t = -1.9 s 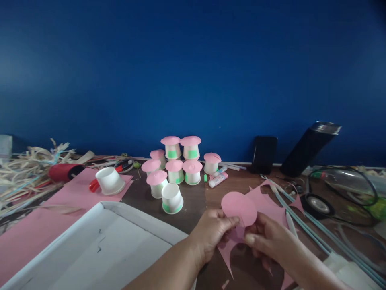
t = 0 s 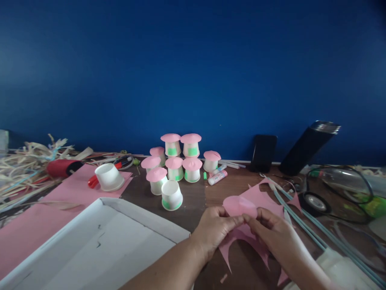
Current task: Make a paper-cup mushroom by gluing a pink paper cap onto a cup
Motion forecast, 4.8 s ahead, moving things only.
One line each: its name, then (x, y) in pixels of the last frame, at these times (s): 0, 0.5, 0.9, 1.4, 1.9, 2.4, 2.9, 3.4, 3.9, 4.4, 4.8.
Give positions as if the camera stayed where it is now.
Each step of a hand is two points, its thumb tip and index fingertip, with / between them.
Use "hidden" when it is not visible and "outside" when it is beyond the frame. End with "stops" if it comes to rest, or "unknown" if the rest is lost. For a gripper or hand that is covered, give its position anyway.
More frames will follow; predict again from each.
pink paper circle cap: (240, 207) (244, 208) (247, 214) (250, 215) (241, 202) (239, 201) (239, 203) (239, 202) (244, 208) (248, 214) (249, 216)
left hand: (249, 217)/(244, 220) (252, 224)/(248, 221) (256, 229)/(248, 227) (255, 227)/(249, 226) (247, 215)/(242, 218) (239, 212)/(238, 212) (247, 213)/(244, 217) (245, 210)/(240, 221) (252, 221)/(246, 221) (251, 228)/(248, 229) (247, 228)/(243, 232)
right hand: (243, 215)/(252, 227) (253, 203)/(257, 217) (250, 210)/(254, 216) (252, 208)/(258, 219) (248, 211)/(250, 222) (240, 220)/(235, 213) (244, 212)/(244, 218) (245, 212)/(244, 218) (250, 209)/(247, 209) (251, 213)/(256, 225) (248, 212)/(256, 220)

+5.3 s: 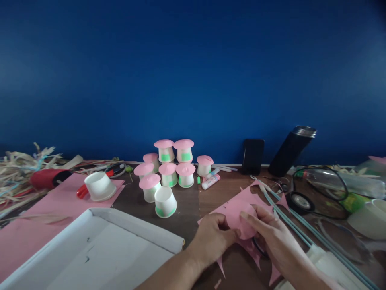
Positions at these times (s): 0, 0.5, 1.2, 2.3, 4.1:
pink paper circle cap: (242, 221) (244, 223) (247, 229) (239, 218) (231, 208)
left hand: (240, 233)/(233, 237) (241, 236)/(229, 238) (242, 241)/(230, 242) (235, 227)/(232, 231) (231, 219)/(232, 221)

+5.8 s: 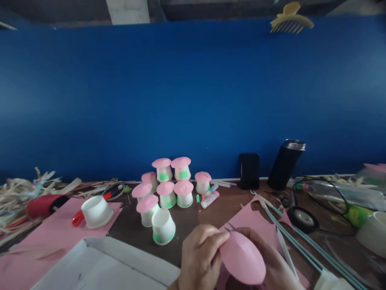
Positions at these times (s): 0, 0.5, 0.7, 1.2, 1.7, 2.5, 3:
pink paper circle cap: (242, 257) (238, 253) (237, 252) (233, 248) (233, 256) (236, 259) (229, 243)

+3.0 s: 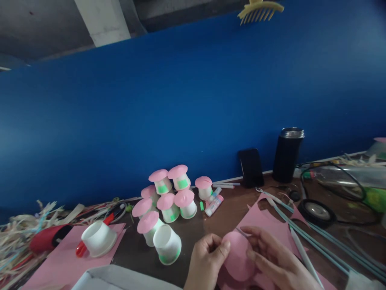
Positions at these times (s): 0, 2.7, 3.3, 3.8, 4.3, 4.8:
pink paper circle cap: (238, 255) (224, 240) stops
white paper cup with green rim: (167, 245) (169, 243) (247, 284) (256, 265) (252, 265) (256, 269)
glue bottle with pink end: (214, 205) (254, 232) (268, 219) (271, 219) (273, 226) (277, 232)
left hand: (229, 240)/(223, 254) (170, 240)/(158, 231) outside/(244, 265) (269, 282)/(241, 240) outside/(240, 247) outside/(246, 248)
right hand: (249, 247)/(242, 232) (257, 242)/(259, 262) (274, 220)/(275, 233) (273, 218)/(271, 230) (272, 224)/(271, 236) (267, 246)/(268, 248)

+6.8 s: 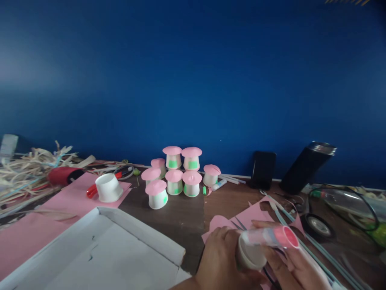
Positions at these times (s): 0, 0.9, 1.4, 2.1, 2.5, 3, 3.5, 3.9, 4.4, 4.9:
glue bottle with pink end: (271, 237) (268, 234) (258, 240) (259, 238) (257, 229) (258, 231) (257, 230) (266, 232) (285, 229) (268, 222)
left hand: (265, 288)/(244, 239) (262, 285)/(245, 240) (256, 277)/(245, 237) (254, 276)/(246, 237) (261, 282)/(244, 243) (257, 274)/(245, 242) (255, 274)/(245, 241) (260, 278)/(247, 241) (255, 272)/(243, 240) (254, 273)/(244, 240)
right hand: (264, 248)/(256, 227) (265, 246)/(259, 236) (257, 251)/(250, 240) (258, 252)/(250, 232) (257, 237)/(255, 231) (255, 243)/(250, 233) (256, 240)/(254, 233) (265, 243)/(267, 246) (273, 230)/(272, 234) (259, 229)/(264, 235)

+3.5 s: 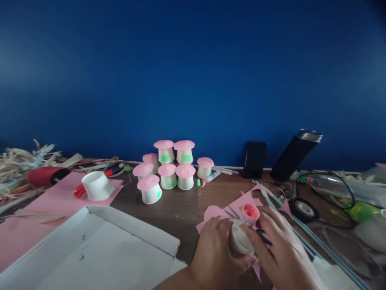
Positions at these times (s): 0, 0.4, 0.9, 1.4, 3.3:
glue bottle with pink end: (249, 217) (256, 218) (274, 213) (258, 208) hidden
right hand: (247, 226)/(245, 220) (255, 228)/(257, 231) (263, 216)/(262, 219) (250, 216)/(255, 220) unknown

